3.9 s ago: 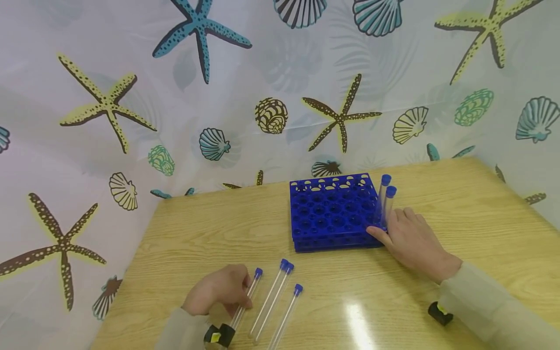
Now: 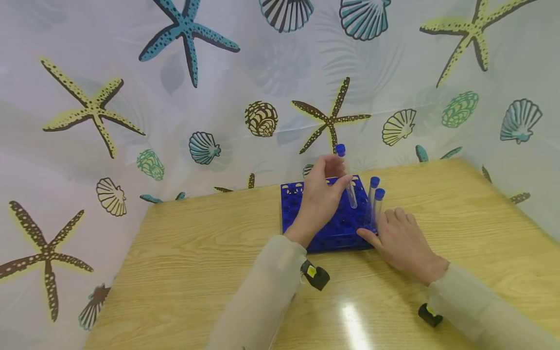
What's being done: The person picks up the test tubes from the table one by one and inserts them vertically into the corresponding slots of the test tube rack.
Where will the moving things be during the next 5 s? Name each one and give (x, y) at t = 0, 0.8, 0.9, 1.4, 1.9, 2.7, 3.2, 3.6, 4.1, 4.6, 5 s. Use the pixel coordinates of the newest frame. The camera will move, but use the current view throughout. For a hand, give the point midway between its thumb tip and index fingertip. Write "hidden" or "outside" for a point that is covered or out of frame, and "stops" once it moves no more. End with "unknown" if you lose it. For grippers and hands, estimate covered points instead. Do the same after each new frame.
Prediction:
clear test tube with blue cap: (347, 177) (363, 177) (363, 176) (365, 179) (365, 184) stops
left hand: (346, 168) (361, 169) (363, 169) (365, 173) (364, 178) (364, 181) (354, 181) (338, 179) (303, 192) (280, 223) (271, 243)

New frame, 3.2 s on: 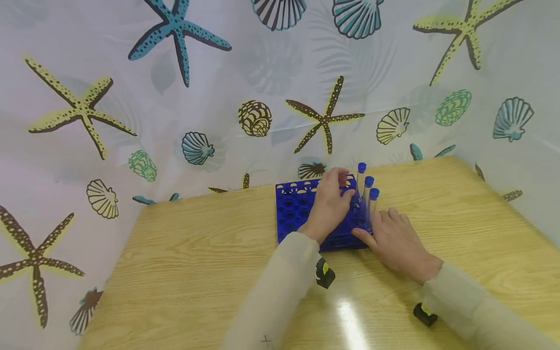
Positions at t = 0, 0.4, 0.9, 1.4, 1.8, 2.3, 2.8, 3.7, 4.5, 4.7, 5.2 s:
clear test tube with blue cap: (255, 299) (255, 299) (255, 299) (255, 299) (255, 299) (255, 299) (253, 306) (248, 312) (261, 305) (266, 303) (281, 293)
left hand: (349, 180) (333, 179) (297, 193) (274, 224) (265, 244) (262, 268) (264, 284) (262, 285) (274, 278) (279, 275) (295, 261)

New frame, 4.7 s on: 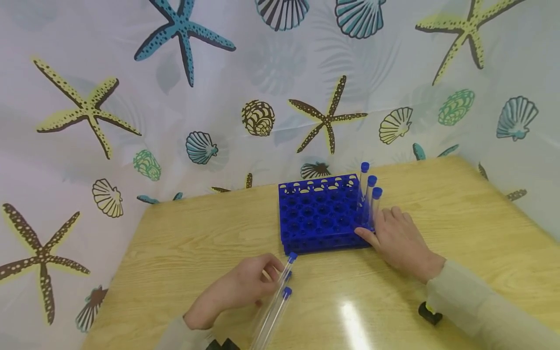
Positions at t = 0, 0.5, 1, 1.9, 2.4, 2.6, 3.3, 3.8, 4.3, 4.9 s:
clear test tube with blue cap: (273, 296) (290, 282) (311, 252) (347, 198) (354, 192) (356, 196) (354, 208) (355, 214) stops
left hand: (283, 273) (298, 259) (313, 239) (345, 192) (352, 187) (354, 190) (353, 201) (353, 207) (352, 208) (332, 212)

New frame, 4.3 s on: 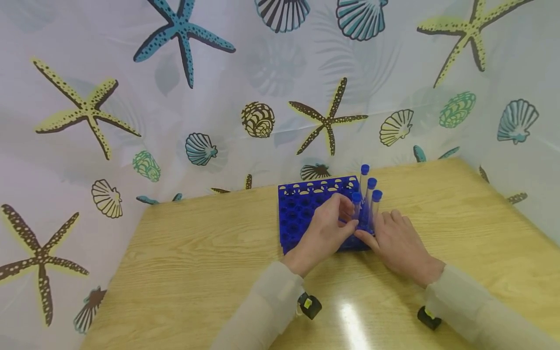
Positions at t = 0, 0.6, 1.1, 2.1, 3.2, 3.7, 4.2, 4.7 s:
left hand: (352, 212) (331, 216) (306, 224) (278, 260) (273, 298) stops

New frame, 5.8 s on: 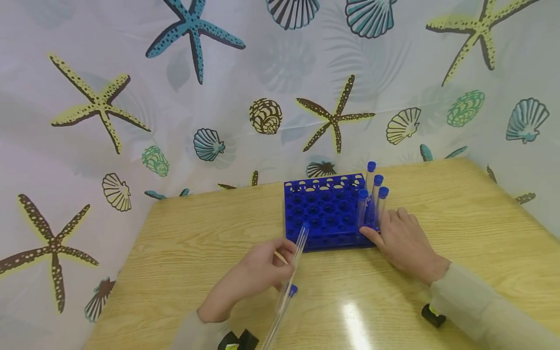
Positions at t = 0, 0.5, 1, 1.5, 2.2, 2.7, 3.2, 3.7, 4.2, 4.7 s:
clear test tube with blue cap: (291, 267) (306, 246) (322, 221) (339, 199) (351, 185) (353, 188) (356, 194) (355, 200) stops
left hand: (297, 258) (310, 237) (324, 216) (338, 197) (349, 185) (351, 187) (354, 193) (355, 199) (353, 201) (345, 207)

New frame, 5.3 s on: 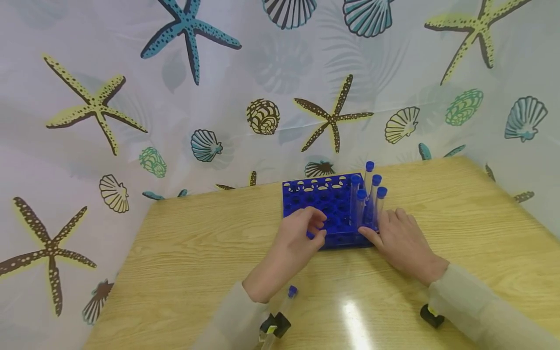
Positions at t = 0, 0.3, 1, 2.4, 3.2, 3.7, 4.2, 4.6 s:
clear test tube with blue cap: (278, 322) (278, 322) (278, 322) (277, 323) (279, 318) (278, 302) (290, 265) (294, 243)
left hand: (325, 224) (317, 239) (297, 265) (278, 315) (279, 312) (287, 283) (295, 252) (297, 231)

